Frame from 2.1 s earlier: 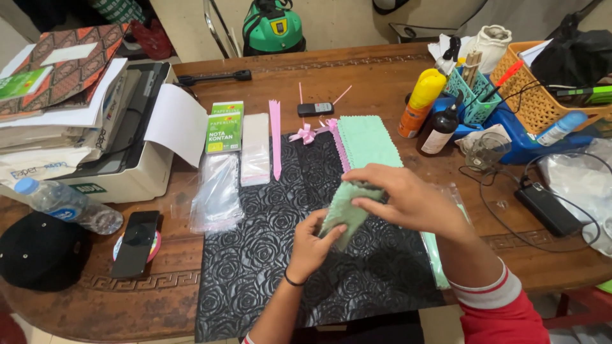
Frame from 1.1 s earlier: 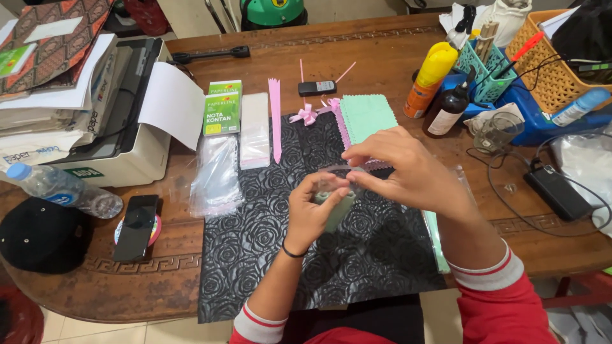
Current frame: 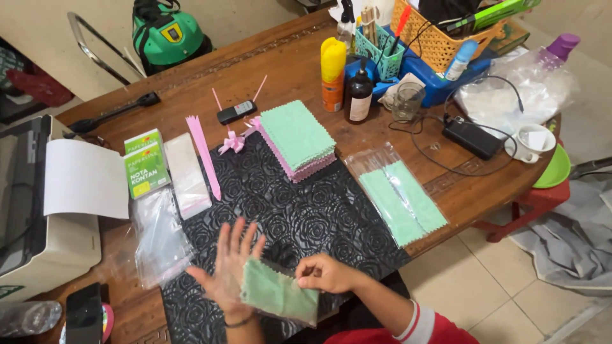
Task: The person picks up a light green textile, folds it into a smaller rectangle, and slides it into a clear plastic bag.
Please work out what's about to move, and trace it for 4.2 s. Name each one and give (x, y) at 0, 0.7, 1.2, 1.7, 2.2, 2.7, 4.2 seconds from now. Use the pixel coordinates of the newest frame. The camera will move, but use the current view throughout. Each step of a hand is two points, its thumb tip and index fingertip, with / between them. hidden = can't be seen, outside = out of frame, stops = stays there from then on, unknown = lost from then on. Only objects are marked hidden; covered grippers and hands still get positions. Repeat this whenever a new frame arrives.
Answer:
light green cloth: (279, 292) (296, 279) (306, 263) (382, 186) (400, 195) (393, 202) (393, 202)
clear plastic bag: (273, 290) (279, 272) (294, 257) (374, 176) (396, 188) (390, 192) (390, 192)
left hand: (188, 268)/(228, 223) (256, 267)/(259, 258) (260, 263)/(246, 254) (283, 271)/(280, 259) (286, 286)/(269, 273) (288, 287)/(270, 272) (288, 290)/(274, 277)
right hand: (298, 283)/(299, 282) (330, 285)/(327, 278) (344, 275)/(339, 267) (415, 214)/(416, 202) (430, 215)/(432, 208) (429, 213)/(440, 209) (292, 151)/(302, 161)

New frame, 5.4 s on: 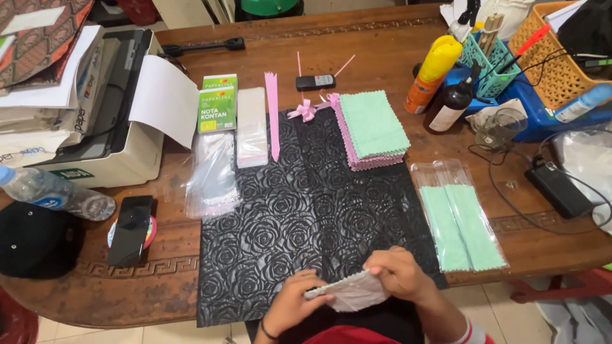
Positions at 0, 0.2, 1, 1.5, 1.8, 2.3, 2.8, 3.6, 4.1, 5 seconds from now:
light green cloth: (350, 290) (342, 280) (334, 245) (330, 238) (329, 238) (331, 234) stops
left hand: (334, 298)/(329, 291) (316, 292)/(312, 283) (318, 290)/(312, 273) (303, 264)/(304, 262) (299, 253)/(302, 252) (295, 236)/(297, 235) (295, 232)/(295, 232) (296, 231)/(290, 223) (345, 266)/(332, 242) (235, 199)/(226, 199)
right hand: (372, 269)/(367, 267) (382, 246)/(374, 248) (366, 272)/(362, 258) (367, 253)/(362, 249) (366, 238)/(361, 234) (366, 225)/(365, 217) (364, 220)/(364, 214) (361, 227)/(363, 208) (348, 260)/(341, 241) (347, 259)/(343, 236)

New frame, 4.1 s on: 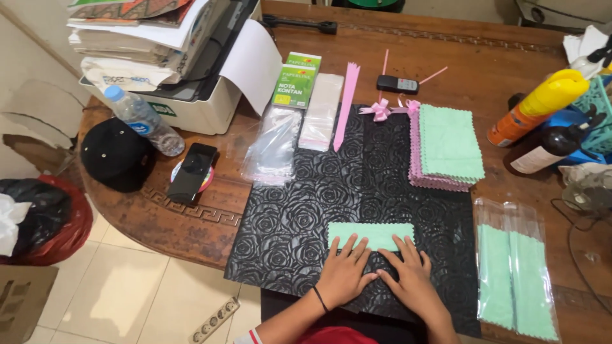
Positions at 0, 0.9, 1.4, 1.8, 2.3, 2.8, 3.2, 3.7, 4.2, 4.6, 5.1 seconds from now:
clear plastic bag: (274, 146) (273, 146) (274, 145) (265, 143) (289, 151) (334, 208) (376, 242) (376, 268) (347, 244) (286, 211) (311, 244)
left hand: (377, 276)/(370, 248) (287, 176)/(279, 173) (275, 163)/(277, 164) (269, 143)/(271, 146) (250, 137)/(261, 150) (327, 183)/(332, 194) (340, 206)/(376, 219) (370, 234)/(372, 238) (344, 224)/(342, 225) (287, 220)/(278, 224) (349, 243)/(345, 245)
right hand: (380, 271)/(377, 251) (378, 270)/(381, 246) (379, 270)/(381, 246) (378, 270)/(381, 247) (378, 269)/(381, 245) (384, 260)/(394, 224) (385, 246)/(382, 248) (380, 258)/(375, 256) (398, 256)/(400, 237) (393, 255)/(391, 244) (380, 259)/(382, 244)

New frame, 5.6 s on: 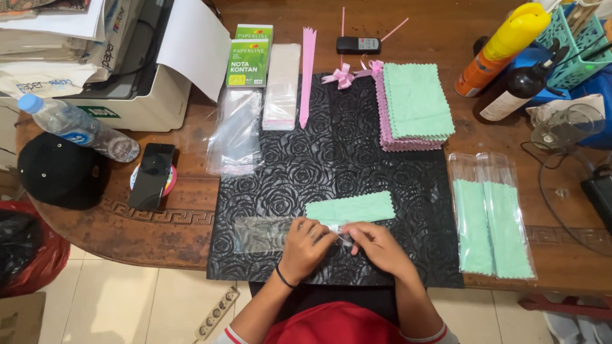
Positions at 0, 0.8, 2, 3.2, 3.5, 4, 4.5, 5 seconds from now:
light green cloth: (350, 209) (350, 209) (346, 212) (358, 214) (377, 215) (395, 218) stops
clear plastic bag: (292, 235) (289, 235) (272, 220) (268, 219) (281, 218) (285, 217) (287, 216) (293, 217)
left hand: (336, 234)/(334, 237) (336, 255)/(330, 212) (305, 224)/(301, 187) (302, 225)/(304, 189) (319, 232)/(323, 194) (331, 224)/(336, 208) (330, 219)/(331, 216) (336, 225)/(337, 221)
right hand: (353, 230)/(343, 231) (344, 235)/(326, 237) (332, 213)/(330, 199) (339, 222)/(334, 221) (362, 223)/(356, 220) (371, 223)/(364, 221) (368, 224)/(359, 222) (363, 226)/(356, 224)

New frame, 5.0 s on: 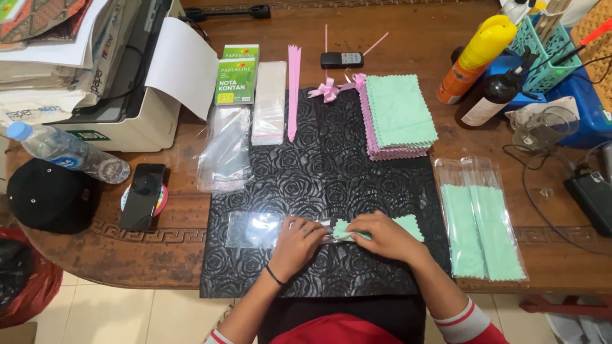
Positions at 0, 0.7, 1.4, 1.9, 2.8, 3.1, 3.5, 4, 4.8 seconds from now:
light green cloth: (379, 228) (378, 231) (374, 232) (367, 230) (350, 234) (356, 235) (377, 203) (369, 206) (355, 233)
clear plastic bag: (282, 230) (288, 232) (288, 234) (288, 231) (304, 232) (315, 234) (338, 215) (350, 231) (357, 229)
left hand: (326, 237)/(326, 233) (334, 238)/(333, 233) (332, 236)/(332, 229) (333, 237)/(331, 230) (325, 233)/(325, 213) (327, 233)/(326, 226) (337, 219)/(334, 203) (352, 219)/(345, 203) (358, 219)/(348, 201)
right hand: (352, 236)/(344, 234) (347, 240)/(346, 241) (348, 237)/(329, 233) (341, 237)/(338, 234) (378, 237)/(380, 226) (392, 238)/(383, 222) (410, 195)/(412, 165) (382, 194)/(371, 174) (363, 217)/(348, 202)

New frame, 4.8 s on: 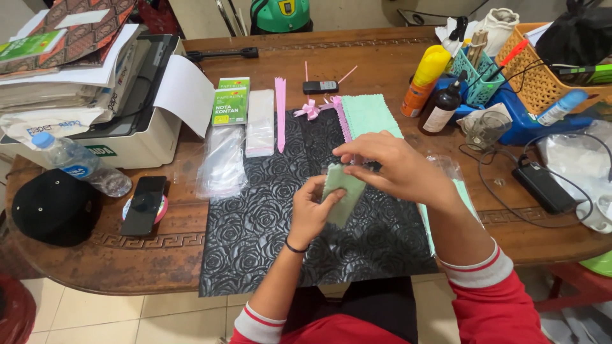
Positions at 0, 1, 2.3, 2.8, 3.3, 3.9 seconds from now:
light green cloth: (342, 194) (327, 193) (305, 223) (305, 218) (332, 229) (435, 205)
clear plastic bag: (343, 191) (326, 184) (295, 214) (293, 210) (320, 219) (431, 191)
left hand: (344, 192)/(335, 178) (319, 174)/(312, 176) (279, 194)/(288, 187) (273, 194)/(278, 188) (304, 202)/(311, 197) (299, 210)/(305, 206)

